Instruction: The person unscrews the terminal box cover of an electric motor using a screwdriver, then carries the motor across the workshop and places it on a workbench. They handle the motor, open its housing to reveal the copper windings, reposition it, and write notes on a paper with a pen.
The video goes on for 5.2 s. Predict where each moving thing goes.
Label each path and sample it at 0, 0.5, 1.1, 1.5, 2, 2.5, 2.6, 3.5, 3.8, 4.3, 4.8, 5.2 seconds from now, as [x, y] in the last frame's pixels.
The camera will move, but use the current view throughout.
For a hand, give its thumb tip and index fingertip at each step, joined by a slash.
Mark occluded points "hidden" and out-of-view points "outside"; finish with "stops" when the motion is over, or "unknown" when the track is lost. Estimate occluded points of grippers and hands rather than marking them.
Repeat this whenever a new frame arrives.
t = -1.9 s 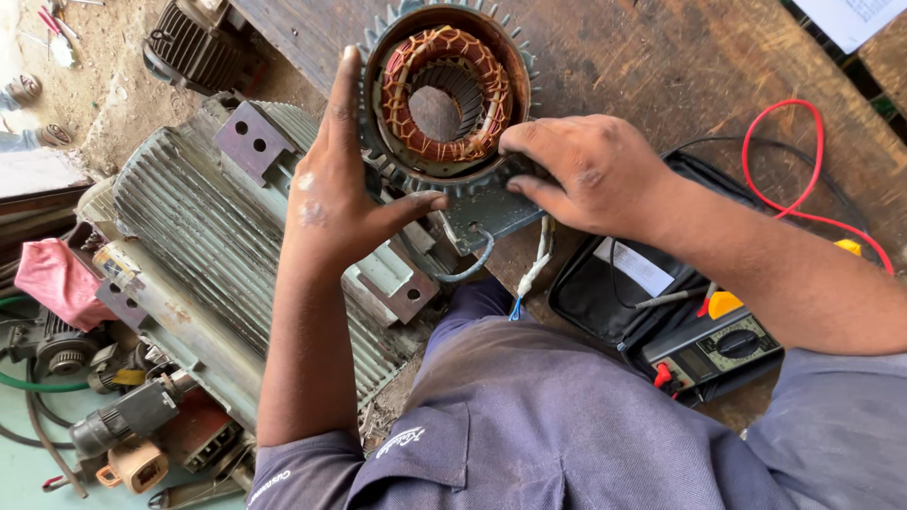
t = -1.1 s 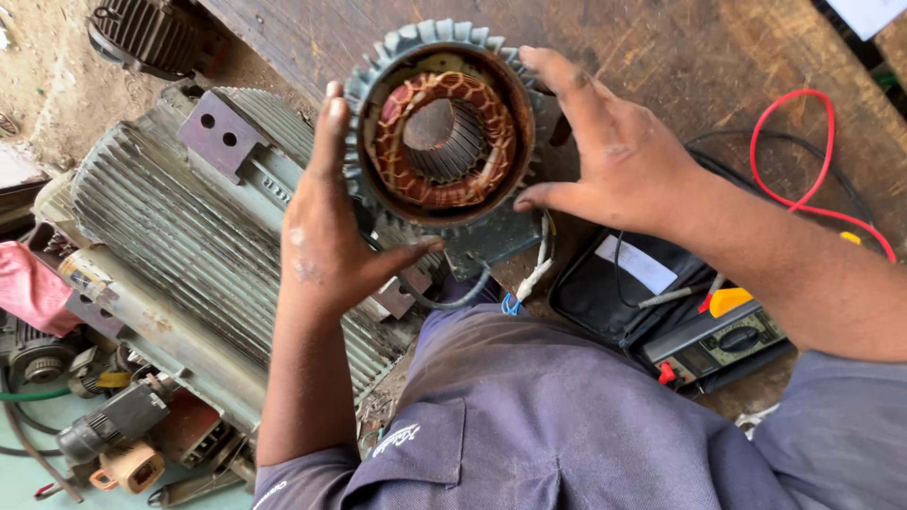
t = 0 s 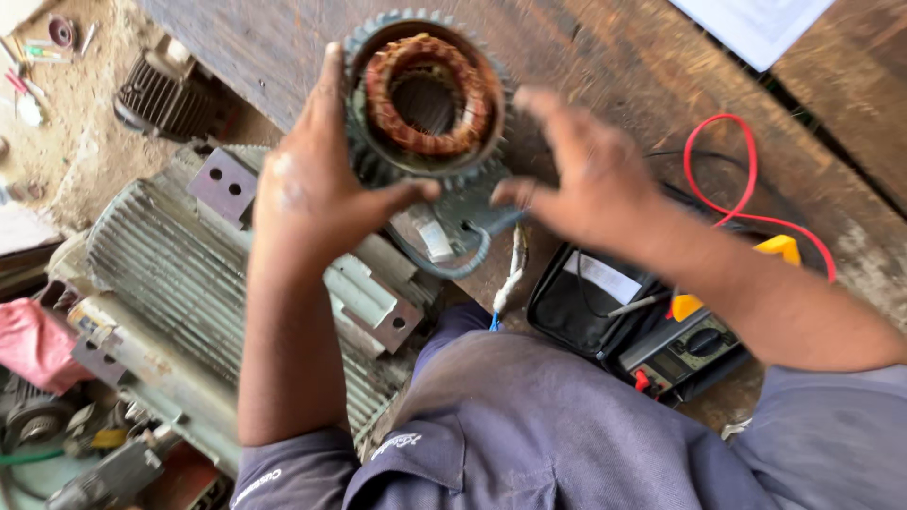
small finned electric motor with copper windings: [425, 109] [414, 43] outside outside outside outside outside hidden hidden hidden hidden hidden
right hand: [494, 207]/[523, 83] [477, 49]/outside outside [547, 331]/[566, 303] [599, 434]/[615, 426] [626, 465]/[642, 457] [633, 483]/[650, 474] outside outside outside outside outside

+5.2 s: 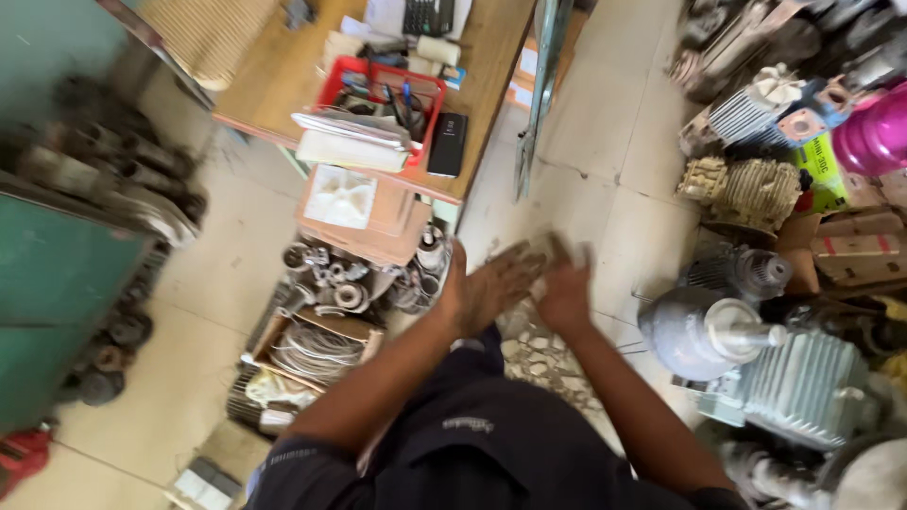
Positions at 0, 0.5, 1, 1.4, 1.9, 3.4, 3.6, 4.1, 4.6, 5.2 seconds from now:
left hand: [446, 236]/[527, 239] [425, 135]/[471, 131] [437, 208]/[448, 214] [418, 253]/[427, 259] [444, 241]/[447, 248] outside outside outside outside outside
right hand: [529, 289]/[543, 249] [484, 139]/[484, 105] [403, 128]/[393, 114] [395, 135]/[394, 130] [386, 78]/[387, 69] outside outside outside unknown

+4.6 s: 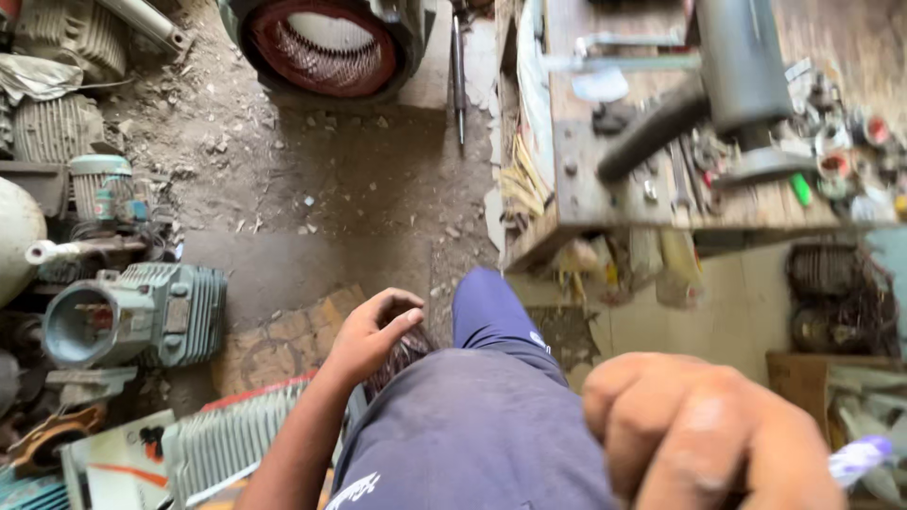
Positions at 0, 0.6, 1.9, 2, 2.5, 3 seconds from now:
white and purple pen: [856, 460] outside outside outside outside outside
left hand: [416, 314]/[419, 306] [378, 26]/[384, 27] outside outside outside outside
right hand: [703, 417]/[707, 463] outside outside outside outside outside

